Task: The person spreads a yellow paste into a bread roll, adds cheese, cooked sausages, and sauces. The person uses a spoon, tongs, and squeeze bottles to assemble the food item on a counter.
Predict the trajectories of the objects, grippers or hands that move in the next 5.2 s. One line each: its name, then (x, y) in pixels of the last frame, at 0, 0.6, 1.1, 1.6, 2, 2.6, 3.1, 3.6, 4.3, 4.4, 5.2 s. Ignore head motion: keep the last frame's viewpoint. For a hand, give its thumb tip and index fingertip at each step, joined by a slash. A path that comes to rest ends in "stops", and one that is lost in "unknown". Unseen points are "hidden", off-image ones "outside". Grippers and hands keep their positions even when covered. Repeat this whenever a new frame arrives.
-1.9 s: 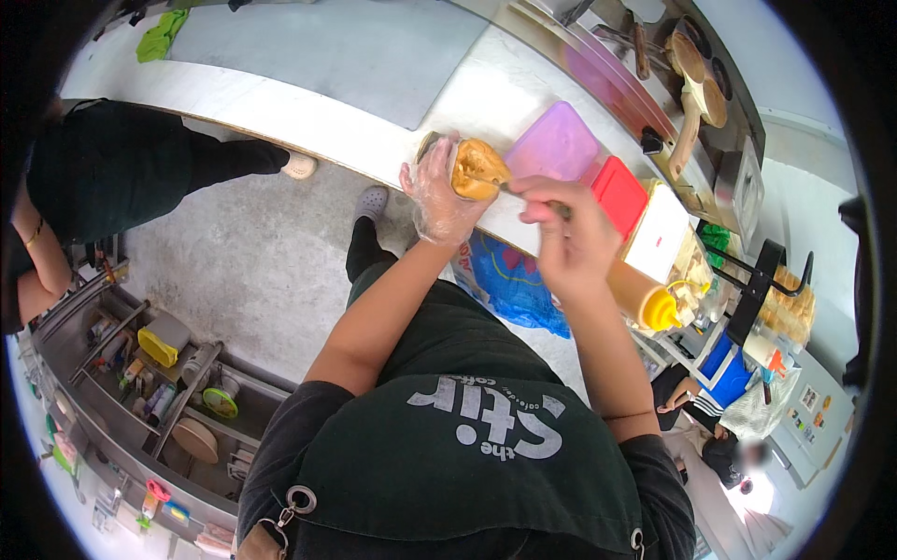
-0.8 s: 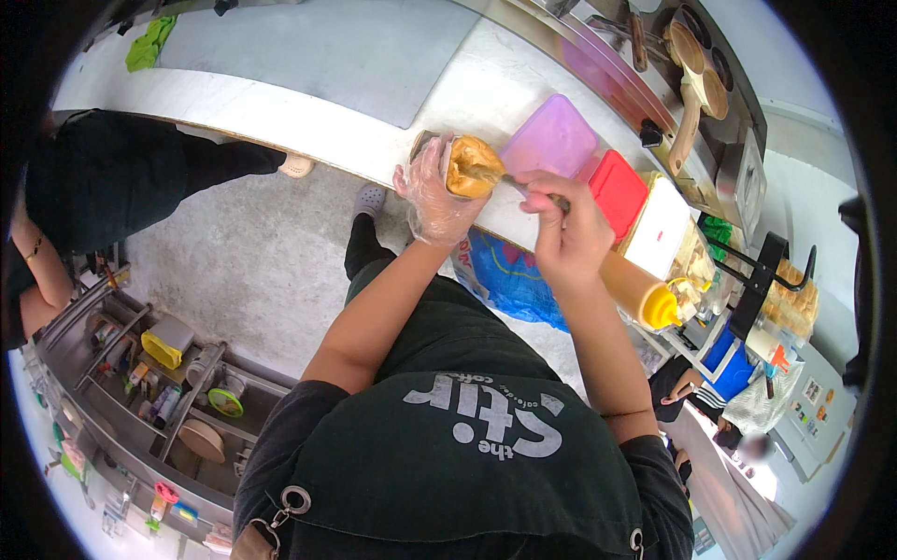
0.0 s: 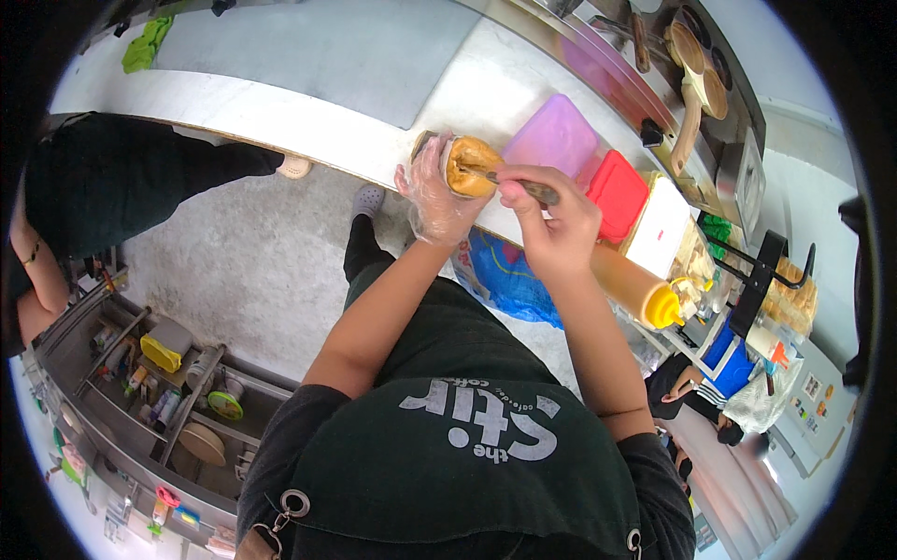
wooden-handled spreading knife: (513, 183) (523, 179) (524, 185) (520, 175) (522, 178) (521, 174) (527, 160) (550, 195) (517, 187) (513, 187) (502, 161)
right hand: (500, 187)/(507, 173) (523, 185)/(528, 177) (523, 198)/(531, 184) (511, 186)/(519, 171) (532, 192)/(533, 193) (517, 183)/(523, 177) (532, 167)/(535, 163) (564, 212)/(567, 199) (521, 207)/(529, 199) (511, 209)/(524, 199) (496, 164)/(508, 153)

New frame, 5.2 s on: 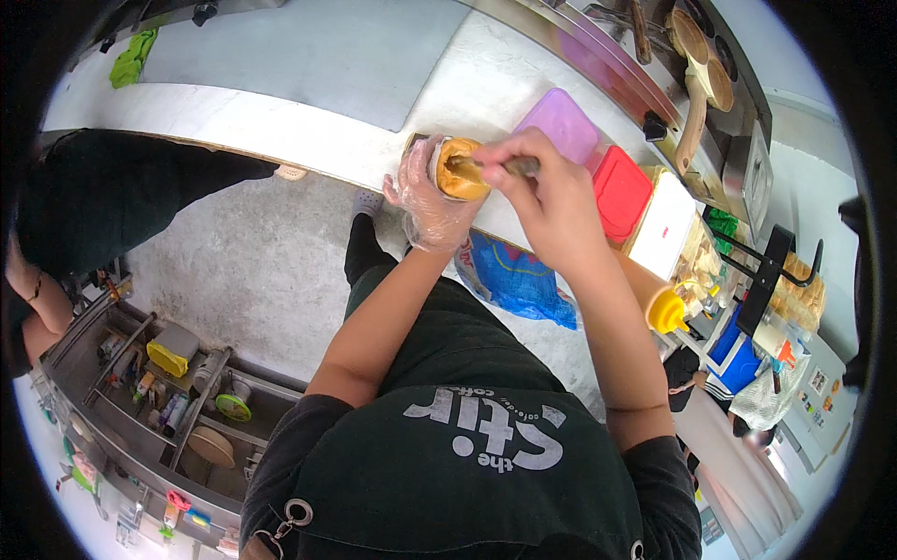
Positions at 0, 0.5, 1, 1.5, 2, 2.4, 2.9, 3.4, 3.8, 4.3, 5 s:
wooden-handled spreading knife: (493, 165) (524, 190) (528, 188) (460, 156) (713, 256) (719, 234) (730, 44) (643, 15) (650, 26) stops
squeeze bottle with yellow cap: (653, 298) (653, 298) (653, 298) (653, 298) (653, 298) (653, 298) (653, 298) (653, 298) (653, 298) (653, 298) (659, 321)
left hand: (491, 180)/(421, 143) (491, 181)/(424, 138) (486, 180)/(418, 136) (494, 183)/(434, 136) (489, 206)/(417, 131) (407, 203)/(293, 147) (294, 163)/(220, 125) (285, 174)/(231, 131) (311, 163)/(261, 110) (480, 156)/(481, 105) (575, 203)/(579, 200)
right hand: (486, 170)/(498, 157) (544, 200)/(545, 188) (548, 205)/(551, 201) (436, 178)/(443, 161) (703, 312)/(711, 287) (694, 293)/(700, 283) (714, 57)/(722, 62) (649, 50)/(663, 47) (766, 143)/(780, 139) (566, 276)/(580, 273) (633, 290)/(668, 304)

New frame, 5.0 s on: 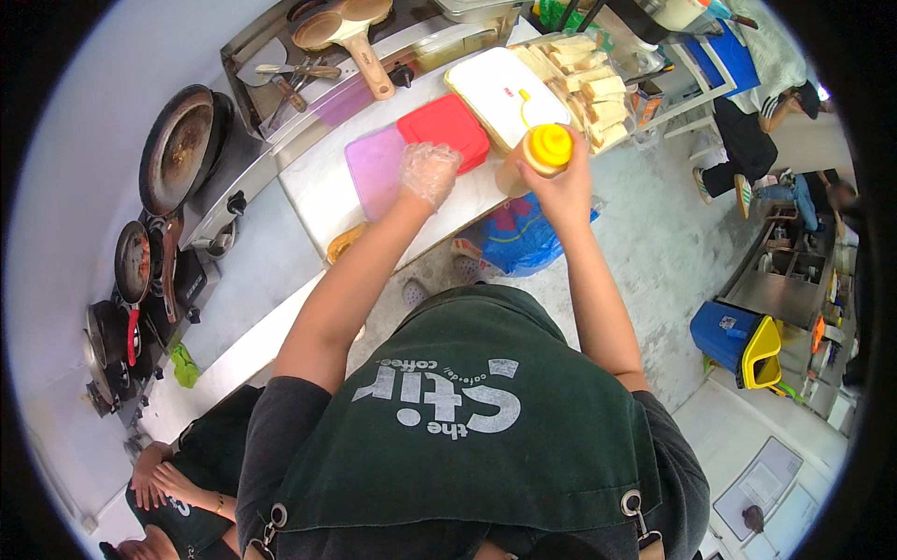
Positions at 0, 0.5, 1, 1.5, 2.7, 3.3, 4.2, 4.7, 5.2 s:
red plastic lid: (446, 130) (446, 130) (424, 116) (383, 147) (367, 162) (368, 164) (378, 164) stops
left hand: (448, 169)/(446, 164) (448, 163)/(448, 154) (429, 154)/(421, 137) (402, 183)/(390, 175) (389, 200)/(374, 196) (393, 205)/(378, 195) (402, 208)/(387, 204) stops
right hand: (520, 161)/(560, 128) (526, 183)/(593, 135) (475, 192)/(474, 182) (448, 131)/(434, 121) (439, 119)/(437, 120) (433, 126)/(444, 118) (434, 127)/(437, 118) (445, 125)/(435, 118) (446, 125)/(438, 118)

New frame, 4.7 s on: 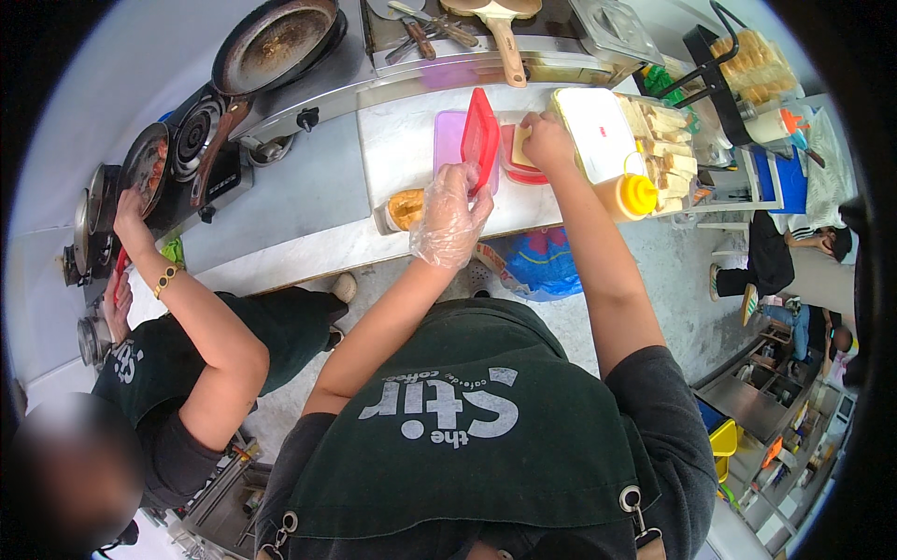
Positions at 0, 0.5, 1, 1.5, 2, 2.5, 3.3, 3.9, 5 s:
red plastic lid: (479, 139) (480, 138) (479, 139) (532, 143) stops
cheese slice: (521, 146) (523, 146) (528, 117) (575, 268) (491, 202) (404, 202) (410, 201) (410, 185) (403, 200)
left hand: (482, 189)/(472, 179) (484, 189)/(474, 178) (484, 185)/(474, 177) (528, 174)/(530, 161) (420, 183)/(415, 174) (400, 216)/(386, 200) (400, 217)/(390, 212) (400, 208)/(390, 207) (423, 218)/(366, 186)
right hand: (532, 135)/(525, 125) (533, 135)/(528, 126) (546, 146)/(538, 141) (595, 278)/(595, 270) (520, 208)/(515, 198) (416, 196)/(409, 191) (420, 204)/(418, 189) (414, 191)/(412, 175) (621, 26)/(626, 21)

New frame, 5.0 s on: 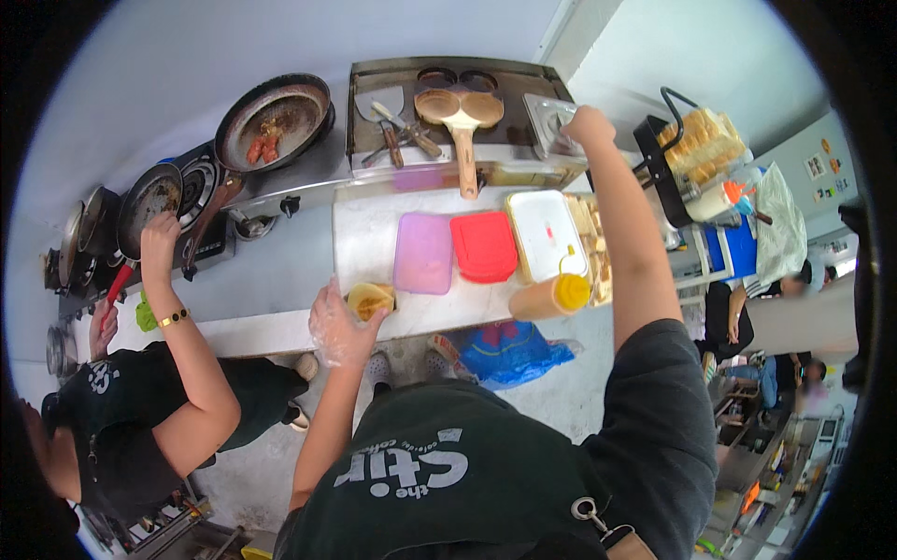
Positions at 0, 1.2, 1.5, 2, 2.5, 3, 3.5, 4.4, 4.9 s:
steel pan lid: (556, 126) (455, 97) stops
steel pan of scrambled eggs: (558, 148) (558, 148) (558, 148) (560, 134) (577, 125) (321, 303) (278, 328) (288, 307) (286, 309)
black spoon: hidden (568, 140) (568, 140) (568, 140) (577, 143) (325, 323) (274, 316) (286, 298) (286, 314)
left hand: (380, 311)/(333, 277) (345, 317)/(312, 300) (427, 213)/(420, 197) (545, 145)/(541, 149) (542, 132)/(544, 130) (308, 344)/(305, 330) (284, 361)/(281, 354) (296, 340)/(301, 341) (296, 341)/(298, 346)
right hand: (571, 128)/(577, 122) (456, 96)/(464, 83) (500, 60)/(514, 63) (692, 261)/(687, 256) (706, 222)/(701, 210) (355, 287)/(340, 278) (299, 313)/(297, 310) (300, 305)/(300, 304) (303, 317)/(302, 317)

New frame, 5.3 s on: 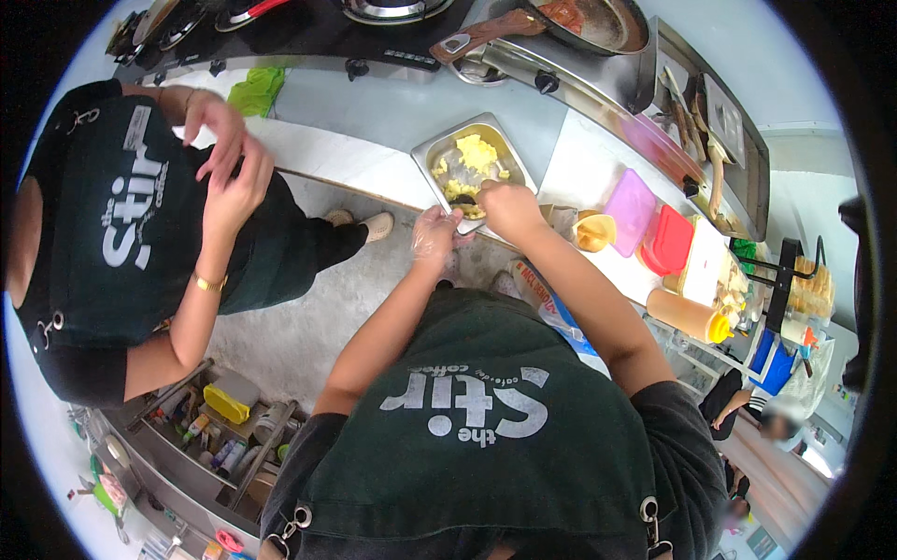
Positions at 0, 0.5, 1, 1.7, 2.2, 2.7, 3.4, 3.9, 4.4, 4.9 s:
black spoon: (469, 206) (478, 186) (476, 205) (474, 207) (495, 179) (609, 247) (602, 223) (589, 224) (598, 227) (578, 185)
left hand: (459, 208)/(460, 215) (458, 207)/(457, 215) (458, 206)/(453, 215) (463, 209)/(453, 219) (446, 200)/(434, 194) (566, 262)/(573, 244) (564, 245)/(573, 235) (564, 243)/(570, 234) (563, 245)/(571, 237) (506, 233)/(487, 211)
right hand: (492, 204)/(488, 202) (502, 197)/(498, 196) (492, 209)/(493, 208) (489, 209)/(488, 206) (507, 182)/(506, 183) (626, 252)/(620, 256) (618, 251)/(616, 236) (609, 240)/(605, 236) (613, 247)/(611, 241) (601, 204)/(599, 200)

